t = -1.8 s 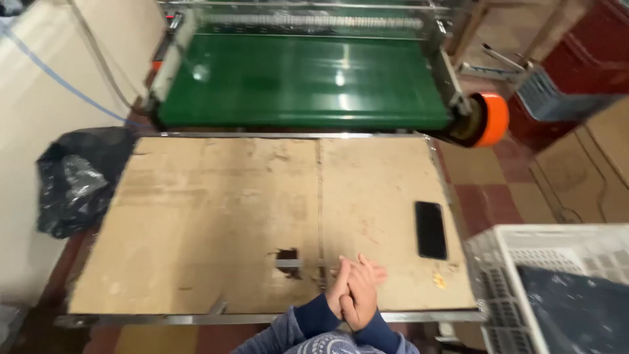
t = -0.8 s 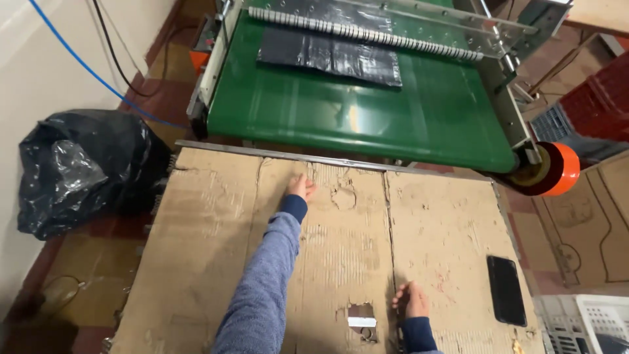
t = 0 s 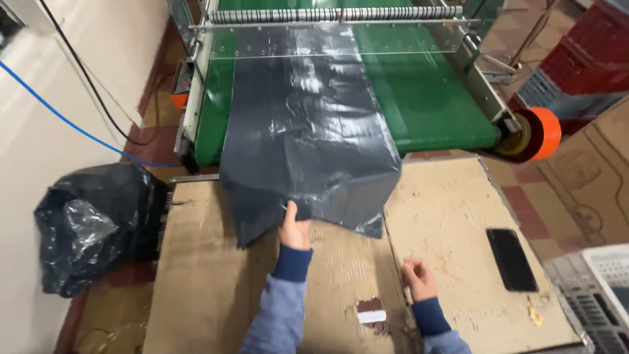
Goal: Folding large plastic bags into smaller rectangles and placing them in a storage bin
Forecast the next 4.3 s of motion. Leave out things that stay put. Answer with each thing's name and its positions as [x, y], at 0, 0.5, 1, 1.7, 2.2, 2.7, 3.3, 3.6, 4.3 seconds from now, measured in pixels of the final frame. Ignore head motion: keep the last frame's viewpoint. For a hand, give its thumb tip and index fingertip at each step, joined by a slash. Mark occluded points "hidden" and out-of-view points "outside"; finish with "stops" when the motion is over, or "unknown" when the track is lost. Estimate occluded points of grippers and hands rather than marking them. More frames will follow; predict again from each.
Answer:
black plastic bag: [307, 133] [336, 331] [340, 246] [308, 226] [283, 187] [267, 173] [270, 183] [263, 165] [274, 180]
left hand: [293, 202]/[293, 199] [200, 344]/[201, 339] [273, 204]/[257, 182] [206, 337]/[196, 346] [253, 246]/[243, 219] [261, 211]/[247, 191] [223, 187]/[248, 193] [144, 217]/[155, 223] [193, 218]/[188, 201]
right hand: [406, 264]/[409, 264] outside/[485, 349] [424, 231]/[428, 232] [413, 305]/[425, 303] [321, 241]/[315, 214] [315, 205]/[314, 185] [342, 171]/[348, 167] [352, 201]/[348, 200] [338, 195]/[335, 183]

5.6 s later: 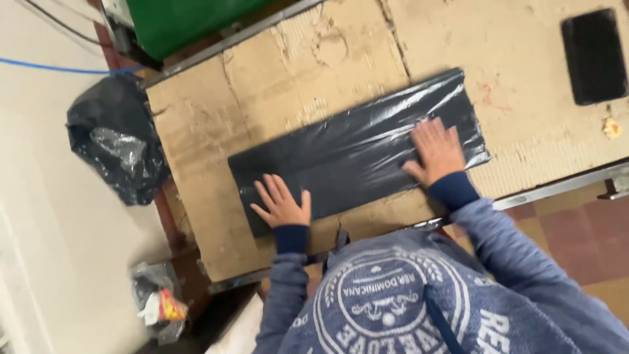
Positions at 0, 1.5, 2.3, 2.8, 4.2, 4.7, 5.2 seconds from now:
black plastic bag: [356, 152] [388, 162] outside outside hidden hidden hidden
left hand: [310, 198]/[281, 178] [337, 167]/[329, 169] outside outside [371, 214]/[393, 184] [385, 256]/[370, 203] [374, 141]/[368, 121]
right hand: [398, 170]/[408, 133] [406, 190]/[400, 189] [613, 201]/[625, 191] outside [388, 174]/[380, 198] [380, 184]/[346, 181] [456, 143]/[464, 125]

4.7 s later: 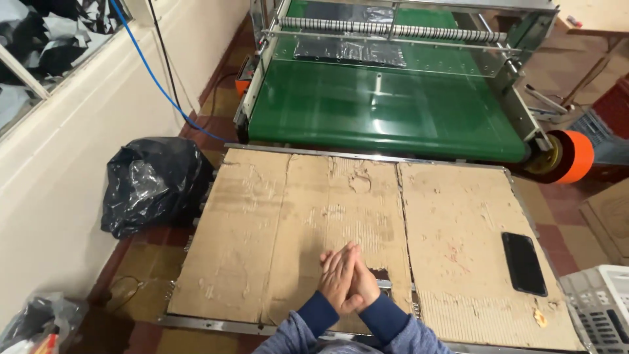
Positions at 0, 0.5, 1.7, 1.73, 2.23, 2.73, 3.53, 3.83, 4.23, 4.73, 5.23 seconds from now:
black plastic bag: [349, 39] [349, 39] [349, 39] [349, 39] [352, 99] [370, 158] [336, 181] [328, 186] [331, 192] [334, 201] [334, 179]
left hand: [357, 291]/[354, 249] [352, 237]/[350, 224] [328, 144]/[330, 150] [326, 143]/[329, 148] [319, 194]/[317, 184] [235, 302]/[238, 282] [242, 275]/[232, 282] [253, 276]/[240, 271] [335, 241]/[328, 211] [333, 215]/[325, 209] [212, 195]/[223, 207]
right hand: [357, 253]/[330, 249] [405, 260]/[410, 251] [404, 253]/[416, 238] [404, 253]/[416, 239] [402, 241]/[421, 222] [489, 324]/[494, 330] [429, 275]/[435, 279] [412, 286]/[421, 282] [356, 216]/[362, 213] [385, 181]/[395, 180] [400, 213]/[396, 209]

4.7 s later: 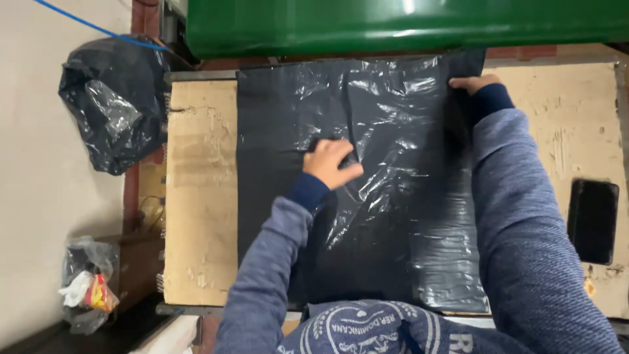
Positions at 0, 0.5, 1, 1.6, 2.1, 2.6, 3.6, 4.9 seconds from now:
black plastic bag: [359, 187] [352, 212] [354, 215] [352, 202] [360, 225] [395, 241] [407, 286] outside
left hand: [361, 164]/[352, 147] [202, 138]/[224, 143] [319, 163]/[310, 134] [231, 174]/[227, 172] [331, 258]/[325, 239] [355, 221]/[348, 198] [370, 246]/[366, 259] outside
right hand: [447, 87]/[464, 82] [461, 156]/[457, 153] [367, 169]/[378, 134] [462, 145]/[467, 147] [374, 263]/[377, 238] [391, 226]/[417, 193] [375, 295]/[375, 290] outside

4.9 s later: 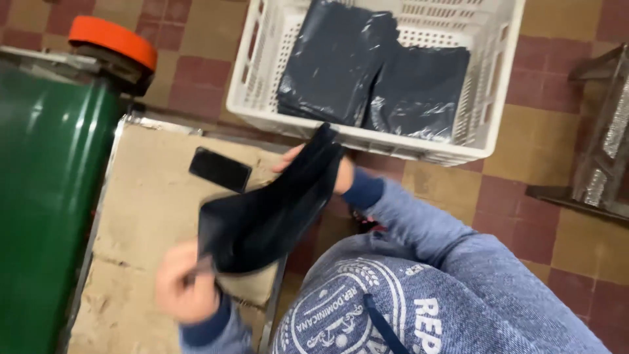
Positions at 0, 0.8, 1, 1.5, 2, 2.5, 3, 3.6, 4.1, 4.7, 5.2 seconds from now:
black plastic bag: [270, 211] [422, 90] [418, 96] [404, 83] hidden hidden hidden hidden hidden hidden hidden
left hand: [203, 254]/[195, 257] [277, 160]/[274, 153] [270, 186]/[266, 180] [259, 234]/[256, 232] [215, 307]/[218, 283] outside/[192, 336] [198, 347]/[187, 324] [121, 316]/[121, 309] [84, 305]/[93, 300] [37, 340]/[51, 323] outside
right hand: [306, 154]/[298, 133] [458, 62]/[466, 63] [458, 64]/[471, 60] [399, 105]/[400, 80] [232, 325]/[212, 309] outside outside/[156, 349] [157, 296]/[150, 287] [176, 271]/[177, 268] [170, 278]/[175, 275] [175, 253]/[156, 236]

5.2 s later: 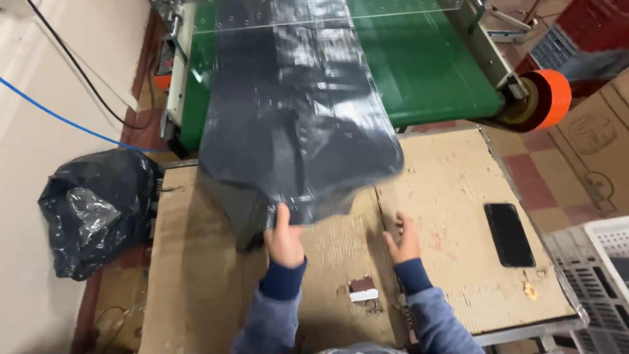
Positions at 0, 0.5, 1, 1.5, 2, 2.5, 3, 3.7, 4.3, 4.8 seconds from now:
black plastic bag: [295, 118] [310, 269] [312, 216] [287, 239] [274, 259] [269, 237] [253, 232] [232, 239] [214, 241] [208, 275]
right hand: [387, 231]/[402, 213] outside [401, 200]/[406, 199] [407, 294]/[410, 290] [386, 259]/[398, 251] [336, 173]/[354, 168] [367, 203]/[364, 203] [291, 215]/[295, 187] [365, 190]/[363, 190] [305, 316]/[307, 291]

